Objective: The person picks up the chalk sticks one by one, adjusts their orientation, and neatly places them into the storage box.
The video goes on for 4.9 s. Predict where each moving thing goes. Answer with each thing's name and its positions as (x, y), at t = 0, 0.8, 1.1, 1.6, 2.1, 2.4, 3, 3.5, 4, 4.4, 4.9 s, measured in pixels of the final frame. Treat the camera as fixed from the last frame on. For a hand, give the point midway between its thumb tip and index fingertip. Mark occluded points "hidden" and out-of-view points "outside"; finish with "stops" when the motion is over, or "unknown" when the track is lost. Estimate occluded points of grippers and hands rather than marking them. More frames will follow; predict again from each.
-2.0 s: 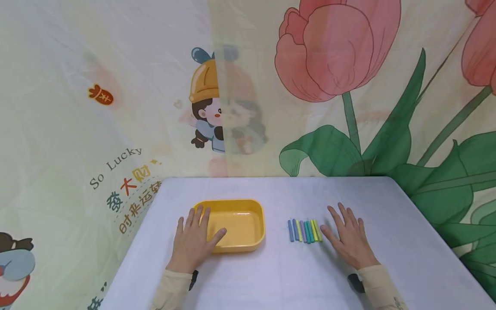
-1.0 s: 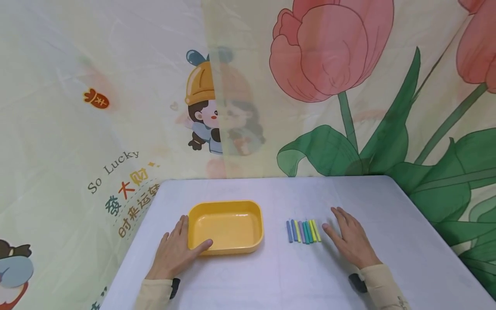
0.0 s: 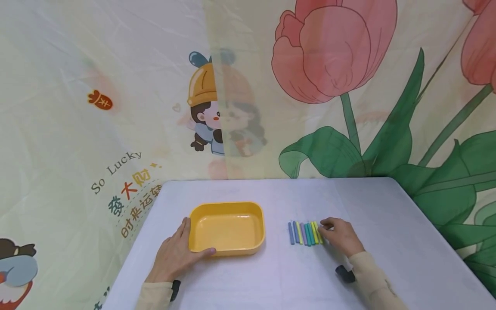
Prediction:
pale yellow chalk stick: (318, 232) (318, 232) (318, 231) (318, 232) (318, 232) (318, 232) (317, 231) (311, 228) (295, 227) (283, 227) (269, 225)
right hand: (320, 228) (318, 230) (318, 230) (317, 229) (318, 229) (318, 229) (316, 229) (309, 224) (293, 224) (282, 222) (267, 219)

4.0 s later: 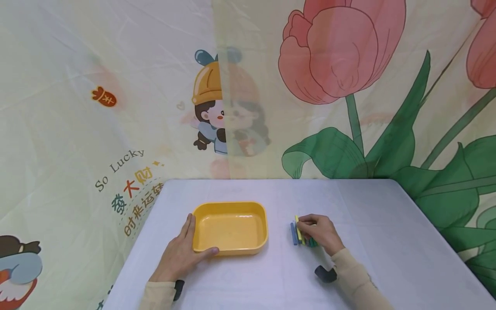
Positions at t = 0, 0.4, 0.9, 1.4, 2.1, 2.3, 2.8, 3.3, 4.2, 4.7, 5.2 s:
pale yellow chalk stick: (298, 227) (287, 228) (273, 225) (254, 218) (224, 217) (218, 220) (211, 221) (212, 227) (215, 231) stops
right hand: (297, 224) (285, 222) (271, 219) (253, 215) (222, 214) (215, 216) (208, 218) (209, 225) (212, 230) (212, 229) (215, 232)

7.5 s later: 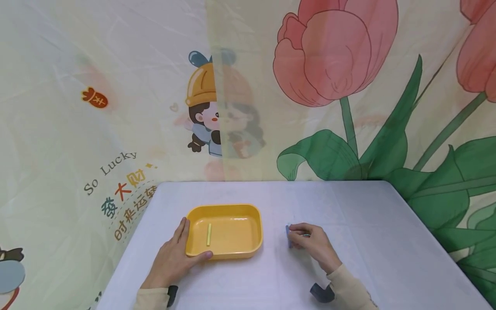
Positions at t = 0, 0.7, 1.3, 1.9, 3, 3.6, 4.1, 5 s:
bright yellow chalk stick: (311, 236) (311, 236) (311, 236) (311, 236) (311, 234) (310, 233) (302, 229) (277, 227)
right hand: (287, 232) (312, 233) (310, 235) (311, 234) (310, 233) (310, 230) (301, 226) (274, 223)

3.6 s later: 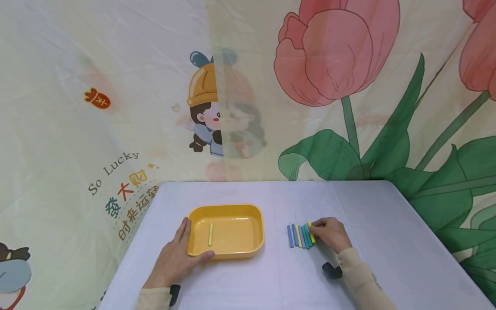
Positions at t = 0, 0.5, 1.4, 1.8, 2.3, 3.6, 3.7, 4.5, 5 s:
bright yellow chalk stick: (312, 232) (303, 229) (279, 226) (264, 225) (248, 217) (218, 222) (218, 223) (214, 229) (214, 232)
right hand: (311, 230) (302, 226) (276, 223) (262, 221) (246, 215) (216, 220) (215, 220) (211, 228) (212, 230)

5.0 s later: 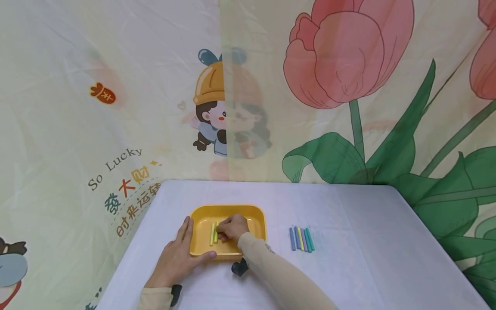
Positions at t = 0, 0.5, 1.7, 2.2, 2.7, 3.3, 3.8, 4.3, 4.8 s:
right hand: (214, 230) (214, 230) (229, 232) (243, 226) (266, 222) (301, 221) (311, 230) (310, 235) (311, 235)

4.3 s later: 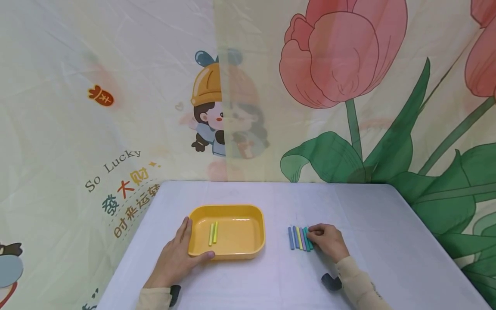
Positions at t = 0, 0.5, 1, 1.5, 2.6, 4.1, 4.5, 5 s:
teal chalk stick: (309, 238) (309, 237) (309, 235) (310, 232) (296, 227) (246, 218) (237, 218) (228, 218)
right hand: (308, 235) (309, 235) (308, 233) (309, 232) (296, 225) (246, 214) (237, 213) (228, 214)

